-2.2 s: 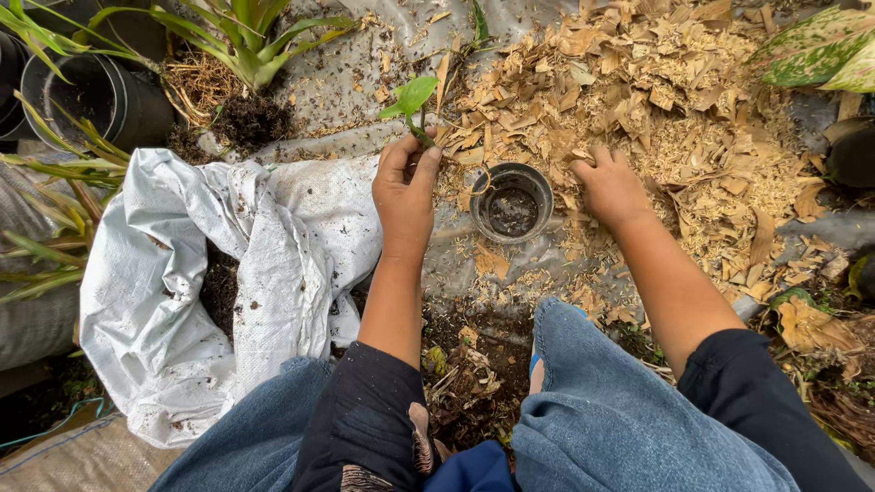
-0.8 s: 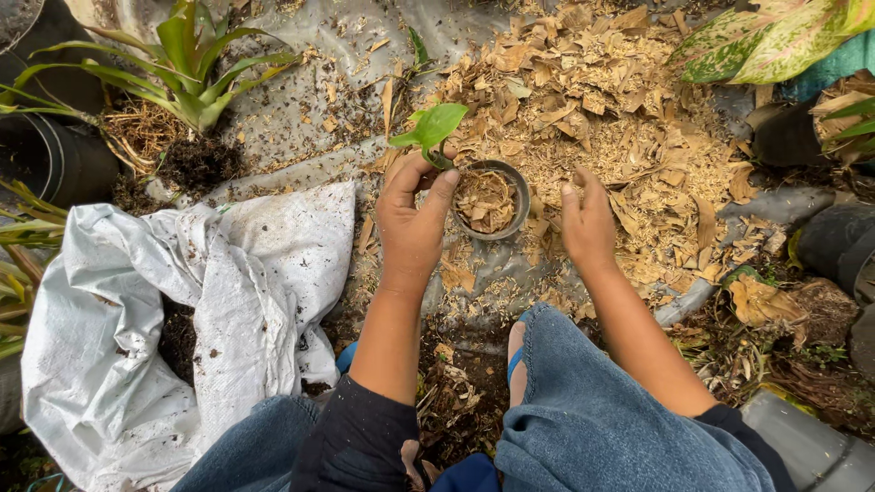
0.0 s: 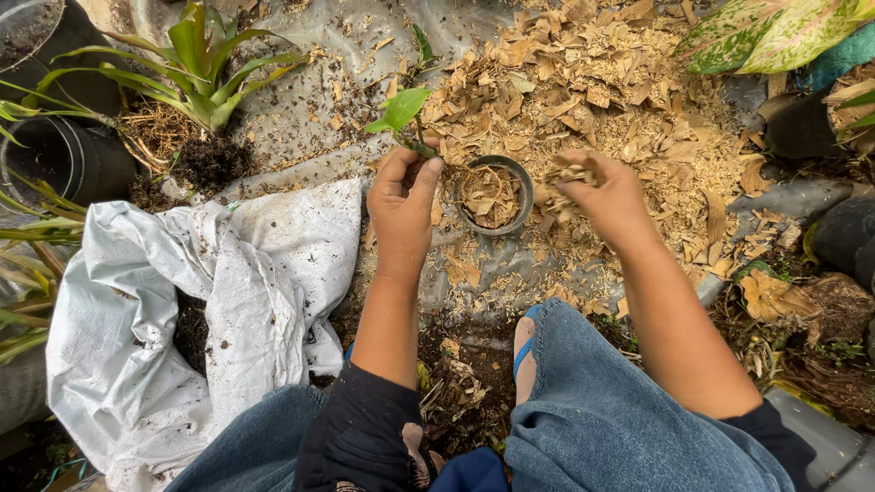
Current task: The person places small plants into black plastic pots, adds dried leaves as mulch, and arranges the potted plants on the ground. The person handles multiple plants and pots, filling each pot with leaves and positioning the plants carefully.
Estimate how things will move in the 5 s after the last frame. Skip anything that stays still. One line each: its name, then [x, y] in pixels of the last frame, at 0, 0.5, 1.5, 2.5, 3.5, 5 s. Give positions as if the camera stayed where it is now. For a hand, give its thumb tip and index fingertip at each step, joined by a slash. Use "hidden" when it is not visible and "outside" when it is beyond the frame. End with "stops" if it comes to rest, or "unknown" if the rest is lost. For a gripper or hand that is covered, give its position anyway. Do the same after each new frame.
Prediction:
light green leafy seedling: [405, 116] [497, 134] [512, 180] [515, 184] [518, 175] [498, 174]
left hand: [439, 164]/[434, 145] [486, 170]/[479, 151] [449, 178]/[450, 197] [483, 204]/[483, 207] [489, 185]/[488, 173] [490, 196]/[485, 185]
right hand: [563, 186]/[563, 160] [528, 195]/[517, 166] [497, 196]/[500, 186] [501, 198]/[502, 187] [509, 194]/[504, 180] [602, 197]/[604, 165]

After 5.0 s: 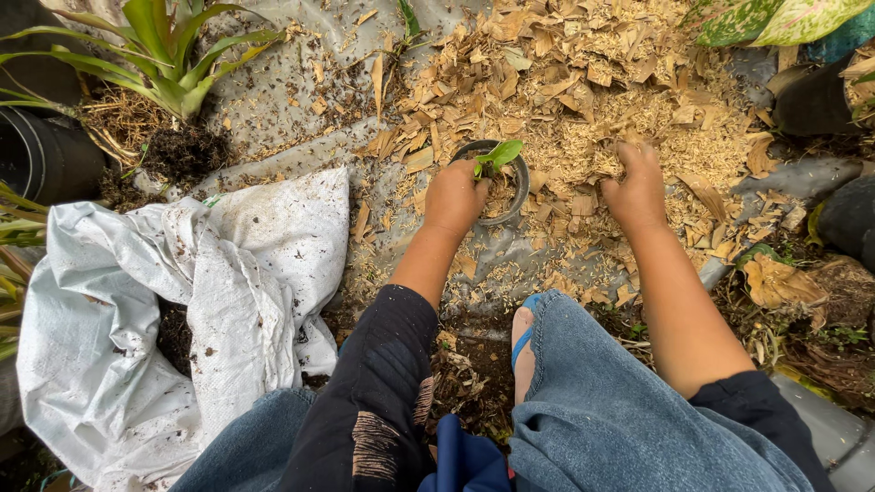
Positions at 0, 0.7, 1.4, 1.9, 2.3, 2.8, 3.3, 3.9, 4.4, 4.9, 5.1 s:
light green leafy seedling: [495, 159] [511, 173] [506, 175] [523, 218] [523, 222] [513, 178] [504, 151] [507, 137] [507, 168] stops
left hand: [486, 183]/[481, 170] [489, 189]/[490, 174] [482, 194]/[490, 174] [487, 203]/[497, 194] [491, 207]/[496, 202] [485, 192]/[493, 177] [484, 182]/[476, 171] [475, 167]/[478, 161] [478, 201]/[472, 171] [484, 217]/[438, 199] [480, 216]/[444, 192]
right hand: [604, 181]/[606, 146] [492, 231]/[506, 203] [584, 193]/[577, 150] [515, 172]/[507, 130] [486, 158]/[485, 144] [550, 136]/[535, 118] [572, 192]/[563, 164] [487, 226]/[501, 194] [514, 217]/[509, 200] [573, 205]/[608, 168] [574, 240]/[621, 201]

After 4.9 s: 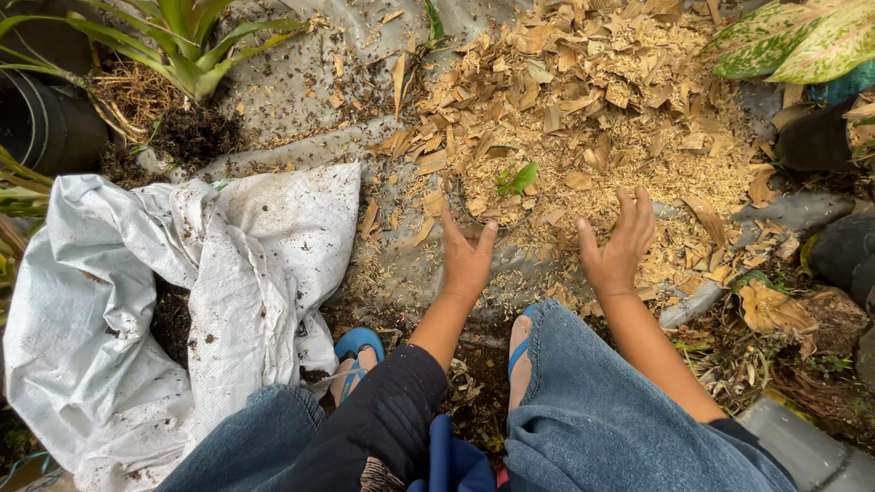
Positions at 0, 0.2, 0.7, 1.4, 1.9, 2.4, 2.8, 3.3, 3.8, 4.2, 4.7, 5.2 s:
small black plastic pot: [500, 189] [500, 190] [455, 175] [448, 163] [370, 134] [297, 144] [357, 165] [488, 197] [489, 192] [478, 175] [478, 175] [466, 167]
light green leafy seedling: [517, 179] [517, 179] [445, 171] [422, 163] [353, 131] [284, 151] [354, 173] [497, 204] [476, 199] [465, 169] [465, 169] [442, 158]
left hand: [490, 224]/[444, 203] [485, 222]/[450, 196] [427, 203]/[397, 169] [413, 201]/[390, 164] [358, 186]/[325, 145] [298, 202]/[267, 164] [344, 205]/[322, 170] [448, 196]/[452, 164] [447, 178]/[454, 155] [458, 193]/[453, 160] [473, 198]/[452, 166] [427, 177]/[421, 142]
right hand: [577, 219]/[615, 186] [575, 253]/[624, 219] [678, 194]/[736, 178] [729, 153]/[770, 154] [460, 265]/[458, 225] [416, 218]/[409, 192] [459, 152]/[462, 119] [532, 176]/[519, 152] [515, 196]/[505, 159] [497, 196]/[496, 155] [493, 193]/[493, 165] [517, 200]/[529, 177]

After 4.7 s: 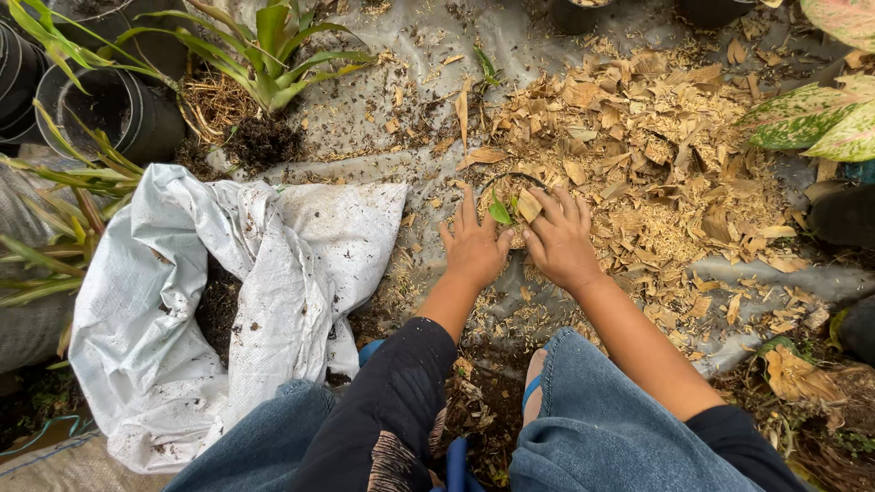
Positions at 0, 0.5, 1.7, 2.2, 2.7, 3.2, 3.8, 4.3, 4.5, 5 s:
small black plastic pot: [514, 208] [505, 202] [500, 194] [500, 194] [500, 194] [495, 192] [439, 66] outside outside outside
light green leafy seedling: [502, 209] [484, 191] [494, 187] [494, 187] [494, 187] [492, 187] [407, 46] outside stops
left hand: [508, 232]/[491, 200] [466, 207]/[465, 175] [499, 226]/[492, 177] [495, 213]/[491, 175] [487, 212]/[476, 187] [469, 202]/[459, 187] [409, 92]/[409, 90] outside/[411, 7] [419, 0]/[413, 18] [489, 101]/[476, 91]
right hand: [529, 229]/[531, 204] [551, 239]/[564, 219] [525, 214]/[517, 175] [511, 217]/[513, 181] [516, 227]/[512, 205] [518, 195]/[509, 175] [588, 203]/[579, 189] [606, 213]/[595, 200] [608, 211]/[599, 201] [586, 240]/[575, 230]

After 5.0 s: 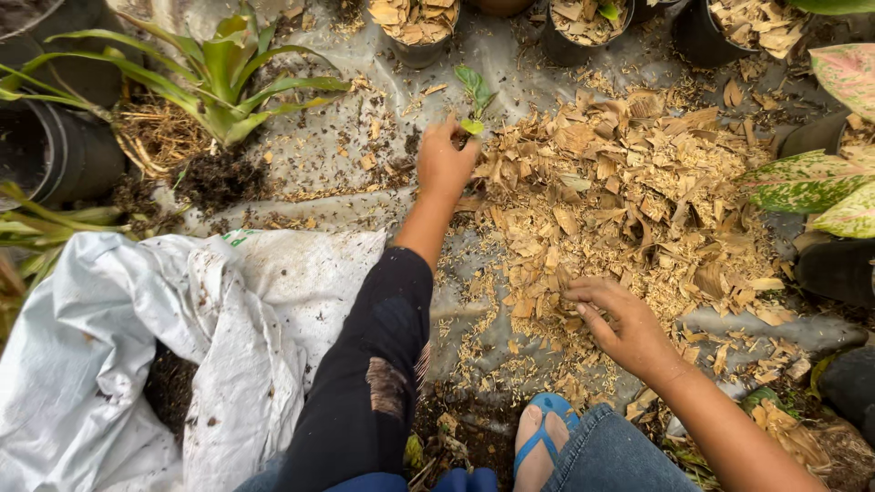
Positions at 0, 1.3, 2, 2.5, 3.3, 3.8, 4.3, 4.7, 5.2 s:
dark green leafy seedling: [472, 107] [488, 244] [545, 354] [537, 369] stops
left hand: [476, 142]/[461, 129] [513, 293]/[499, 272] [545, 351]/[559, 334] unknown
right hand: [580, 309]/[568, 296] [605, 315]/[604, 294] outside/[809, 199] unknown

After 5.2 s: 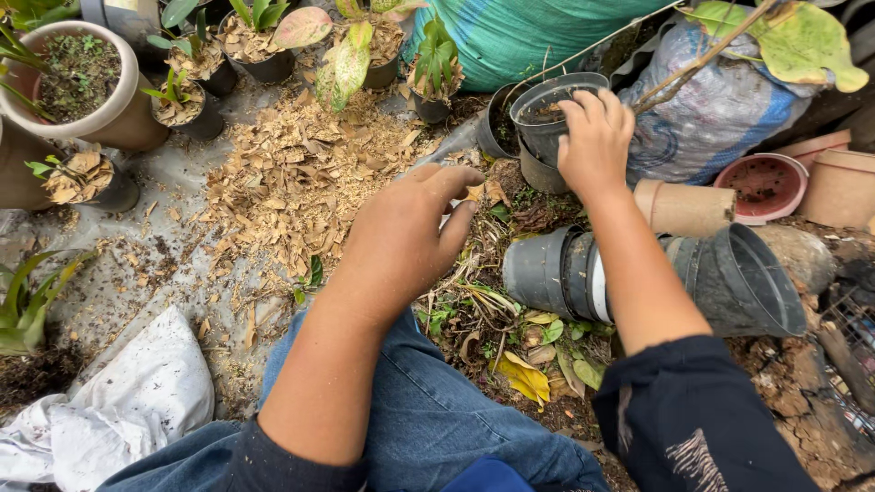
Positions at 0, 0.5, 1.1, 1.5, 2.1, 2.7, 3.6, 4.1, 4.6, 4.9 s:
dusty gray plastic pot: [556, 118] [588, 118] [578, 114] [558, 111] stops
tan plastic pot: [685, 209] [685, 209] [685, 209] [685, 209] [727, 192] [817, 116] [769, 195] outside [713, 185] [679, 207]
left hand: [468, 209]/[474, 181] [437, 172]/[438, 144] [431, 187]/[436, 156] [444, 187]/[447, 160] [444, 186]/[446, 160] [442, 194]/[443, 167] [492, 195]/[496, 165] [506, 184]/[512, 150] [514, 181]/[524, 153] [510, 186]/[517, 160]
right hand: [564, 144]/[566, 117] [616, 117]/[621, 106] [603, 146]/[611, 126] [604, 158]/[612, 156] [762, 179]/[764, 162] [858, 170]/[871, 159] [794, 199]/[818, 195] outside [774, 176]/[773, 183] [786, 177]/[797, 173]

